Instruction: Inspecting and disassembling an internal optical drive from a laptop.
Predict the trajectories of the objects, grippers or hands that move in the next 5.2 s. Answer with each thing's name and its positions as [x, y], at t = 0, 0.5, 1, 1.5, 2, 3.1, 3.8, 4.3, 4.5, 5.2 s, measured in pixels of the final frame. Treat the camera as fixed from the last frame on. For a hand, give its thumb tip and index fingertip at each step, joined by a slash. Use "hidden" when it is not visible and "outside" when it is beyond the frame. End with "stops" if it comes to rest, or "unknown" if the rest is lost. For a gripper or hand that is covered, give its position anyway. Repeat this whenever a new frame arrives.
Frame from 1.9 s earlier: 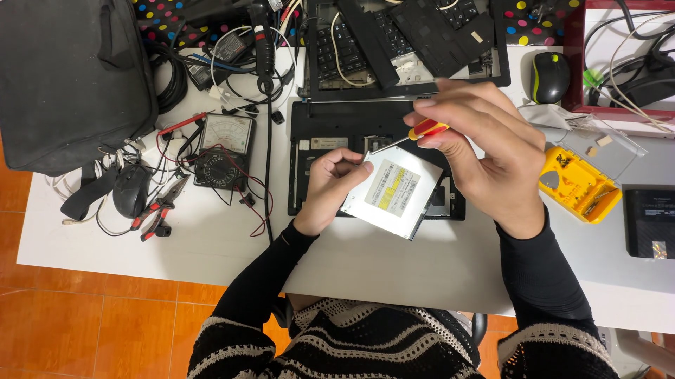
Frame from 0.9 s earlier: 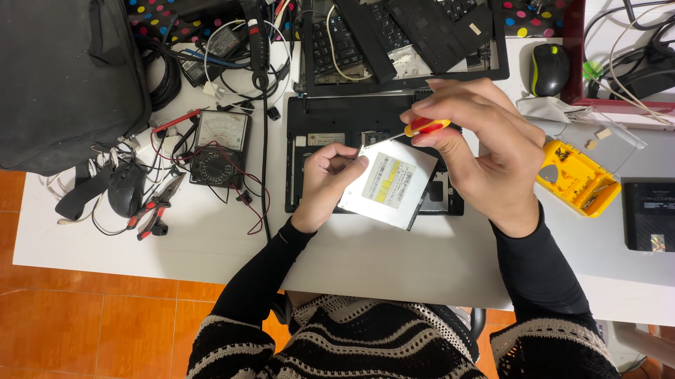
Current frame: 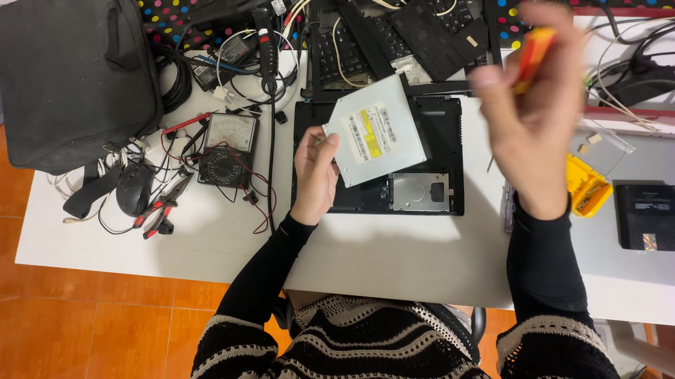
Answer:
silver optical drive with yellow label: [374, 131] [378, 138] [380, 146] [363, 139] [373, 148] [373, 157] [383, 162] stops
red and yellow screwdriver: [524, 76] [433, 115] [427, 121] [668, 138] hidden outside outside outside outside outside
left hand: [333, 138]/[333, 135] [337, 152]/[334, 136] [340, 142]/[353, 134] [331, 130]/[342, 135] [344, 133]/[349, 155] [344, 135]/[349, 157] [354, 139]/[363, 150] stops
right hand: [486, 87]/[524, 42] [399, 118]/[420, 128] [399, 124]/[428, 135] outside outside outside outside outside outside outside

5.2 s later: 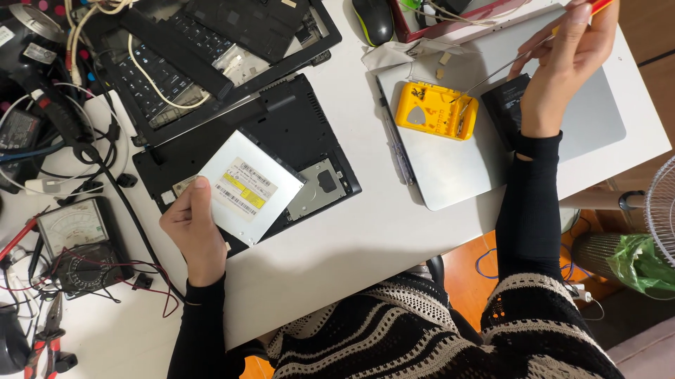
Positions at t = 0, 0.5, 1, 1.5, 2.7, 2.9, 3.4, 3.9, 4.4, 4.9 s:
silver optical drive with yellow label: [248, 186] [249, 181] [266, 179] [253, 181] stops
red and yellow screwdriver: [543, 41] [545, 32] [466, 65] [371, 113] [362, 196] [360, 197] [359, 199] [360, 184] [360, 145] [370, 127]
left hand: [198, 182]/[220, 183] [203, 176]/[215, 177] [230, 178]/[215, 168] [270, 195]/[255, 181] [233, 194]/[238, 191] [233, 195]/[239, 190] [234, 197]/[240, 191] [244, 192]/[250, 184] [264, 196]/[255, 180] [262, 204]/[200, 165]
right hand: [581, 11]/[566, 0] [584, 27]/[560, 25] [513, 60]/[486, 56] [406, 100]/[392, 98] [385, 212]/[387, 191] [383, 212]/[385, 193] [382, 217]/[384, 196] [385, 197]/[391, 175] [387, 139]/[383, 131] [402, 123]/[395, 117]

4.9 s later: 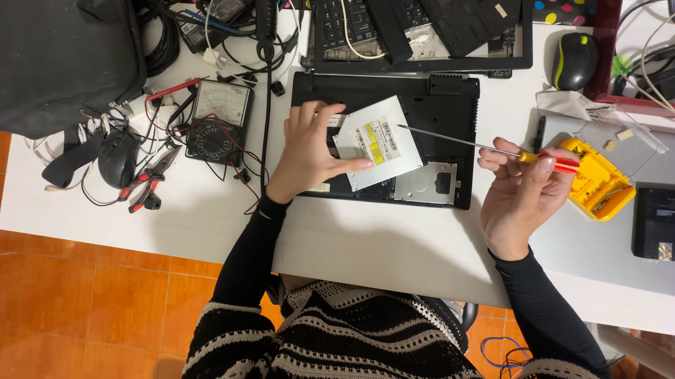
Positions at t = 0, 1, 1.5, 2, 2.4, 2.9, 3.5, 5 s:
silver optical drive with yellow label: [378, 142] [381, 149] [380, 145] [376, 147] [377, 149] [377, 151] [378, 153] [381, 165]
red and yellow screwdriver: [510, 153] [528, 156] [522, 147] [471, 147] [466, 150] [457, 148] [447, 153] [378, 116]
left hand: [369, 167]/[341, 107] [364, 135]/[369, 129] [359, 135]/[360, 119] [357, 140]/[357, 123] [358, 139]/[358, 123] [360, 141]/[360, 122] [361, 141]/[362, 122] [358, 141]/[369, 136]
right hand: [550, 163]/[541, 155] [569, 167]/[565, 158] [548, 165]/[567, 142] [484, 160]/[518, 137] [478, 161]/[512, 143] [467, 157]/[501, 141] [453, 163]/[485, 144] [378, 115]/[376, 89]

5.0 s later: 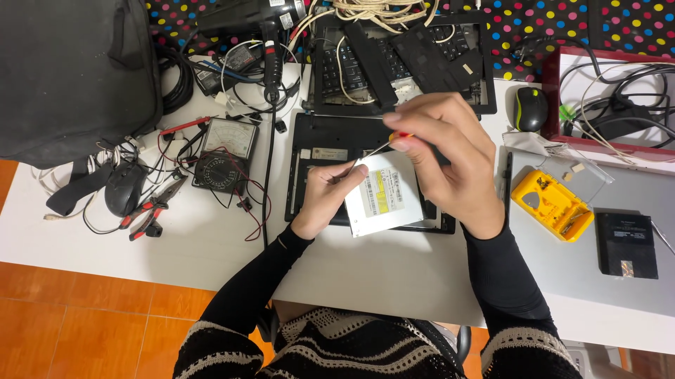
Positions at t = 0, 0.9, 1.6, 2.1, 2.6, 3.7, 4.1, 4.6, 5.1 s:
right hand: [395, 138]/[395, 118] [388, 145]/[396, 117] [398, 137]/[398, 103] [392, 138]/[397, 110] [389, 142]/[395, 111] [388, 139]/[397, 113] [385, 146]/[395, 121] [381, 154]/[393, 132] [381, 155]/[389, 135]

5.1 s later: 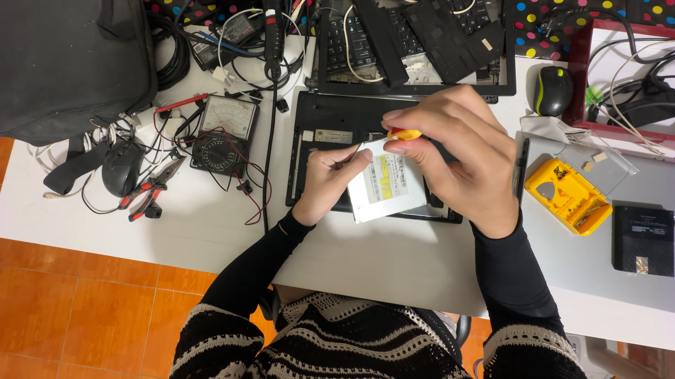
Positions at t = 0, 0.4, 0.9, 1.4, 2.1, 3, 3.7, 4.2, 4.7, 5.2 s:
silver optical drive with yellow label: [386, 179] [386, 178] [385, 176] [376, 141] [399, 190] [378, 223] [388, 209] [392, 197] stops
red and yellow screwdriver: [399, 135] [395, 134] [398, 128] [574, 113] [461, 171] [425, 196] [560, 158] [635, 175] outside outside
left hand: [367, 156]/[375, 150] [367, 154]/[375, 151] [366, 155]/[374, 150] [339, 137]/[345, 134] [360, 177]/[377, 152] [377, 198]/[378, 200] [376, 176]/[379, 180] [374, 164]/[376, 167] stops
right hand: [389, 143]/[398, 120] [388, 143]/[393, 117] [387, 141]/[394, 107] [582, 74]/[608, 52] [434, 174]/[432, 178] [400, 210]/[399, 210] [558, 156]/[542, 134] outside outside outside

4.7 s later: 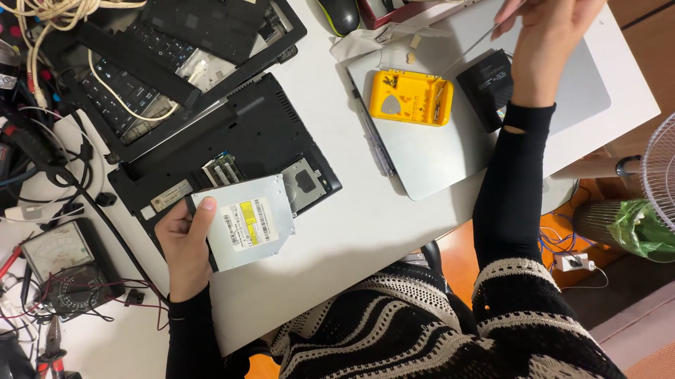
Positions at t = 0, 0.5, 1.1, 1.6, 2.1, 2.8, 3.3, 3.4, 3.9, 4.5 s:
red and yellow screwdriver: [491, 31] [490, 27] [487, 29] [499, 22] [506, 21] [475, 28] [347, 116] [338, 130] [330, 142] [342, 152]
left hand: [207, 203]/[218, 201] [211, 203]/[221, 199] [213, 204]/[223, 199] [213, 205]/[223, 202] [199, 205]/[212, 206] [208, 205]/[170, 184] [240, 212]/[218, 199] [249, 216]/[225, 204] [248, 215]/[234, 212] [246, 210]/[237, 206]
right hand: outside outside outside outside outside [517, 19]/[488, 10] [385, 95]/[362, 98] [374, 110]/[353, 111] [360, 122]/[342, 125] [378, 144]/[362, 138]

